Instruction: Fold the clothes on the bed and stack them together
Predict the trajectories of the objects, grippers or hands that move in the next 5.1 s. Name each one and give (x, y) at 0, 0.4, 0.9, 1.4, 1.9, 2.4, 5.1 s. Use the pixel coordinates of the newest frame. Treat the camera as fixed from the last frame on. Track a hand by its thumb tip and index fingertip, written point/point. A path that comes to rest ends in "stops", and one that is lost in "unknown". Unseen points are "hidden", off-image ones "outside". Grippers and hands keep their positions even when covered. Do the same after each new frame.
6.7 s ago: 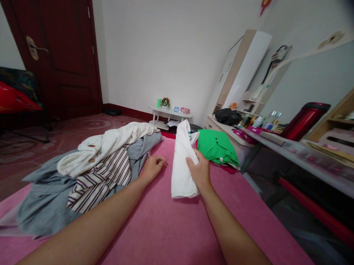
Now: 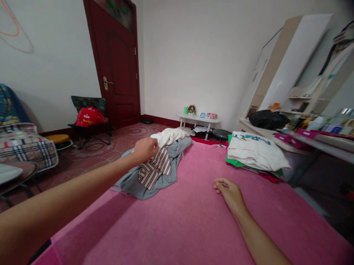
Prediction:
white long-sleeved top with buttons: (167, 137) (156, 142) (187, 138) (208, 172) (211, 177) (214, 178) (205, 168)
left hand: (158, 149)/(156, 149) (144, 143)/(140, 146) (214, 155)/(216, 154) (208, 212)/(211, 193) (189, 173)/(202, 166) (185, 170)/(188, 163) (173, 127)/(170, 117)
right hand: (216, 182)/(214, 182) (215, 183)/(212, 183) (232, 175)/(226, 175) (224, 178)/(225, 173) (234, 180)/(232, 177) (243, 180)/(242, 178) (275, 139)/(276, 136)

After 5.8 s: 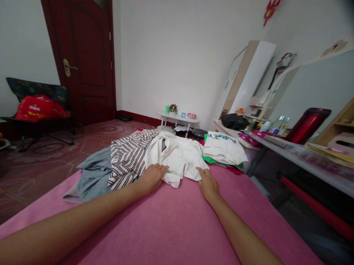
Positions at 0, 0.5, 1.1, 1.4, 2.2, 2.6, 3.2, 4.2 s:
white long-sleeved top with buttons: (177, 158) (184, 187) (177, 224) (178, 217) (173, 216) (172, 214) (177, 216) (170, 215)
left hand: (162, 177)/(168, 170) (140, 177)/(136, 180) outside/(155, 252) (176, 201)/(177, 192) (174, 198)/(174, 192) (175, 197)/(175, 189) (169, 191)/(169, 178) (160, 184)/(162, 181)
right hand: (201, 180)/(197, 169) (234, 199)/(232, 205) (229, 207)/(225, 202) (204, 191)/(203, 190) (196, 192)/(194, 189) (196, 185)/(191, 182) (241, 187)/(233, 178) (191, 180)/(198, 172)

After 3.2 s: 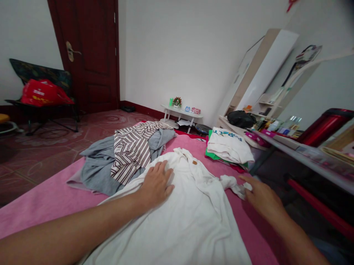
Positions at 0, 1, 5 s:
white long-sleeved top with buttons: (180, 210) (173, 208) (175, 197)
left hand: (173, 185)/(173, 171) (163, 176)/(165, 173) (99, 209)/(101, 211)
right hand: (246, 186)/(239, 176) (194, 175)/(202, 167) (243, 253)/(234, 240)

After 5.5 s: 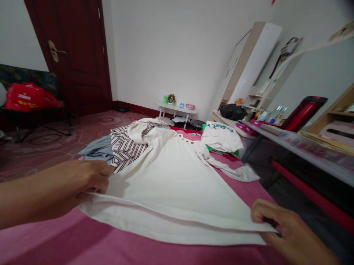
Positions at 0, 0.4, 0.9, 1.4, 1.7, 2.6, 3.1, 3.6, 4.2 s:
white long-sleeved top with buttons: (174, 180) (178, 179) (180, 178) (184, 179) (183, 184) (174, 162) (174, 162) (172, 158) (174, 173)

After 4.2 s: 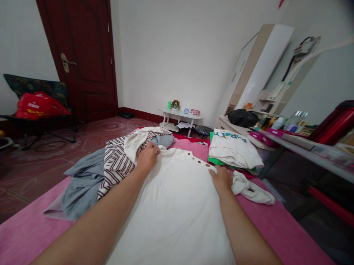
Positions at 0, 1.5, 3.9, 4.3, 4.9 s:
white long-sleeved top with buttons: (177, 206) (183, 199) hidden (183, 220) (183, 220)
left hand: (157, 152)/(159, 153) (182, 151)/(181, 144) unknown
right hand: (211, 169)/(215, 167) (197, 154)/(201, 147) unknown

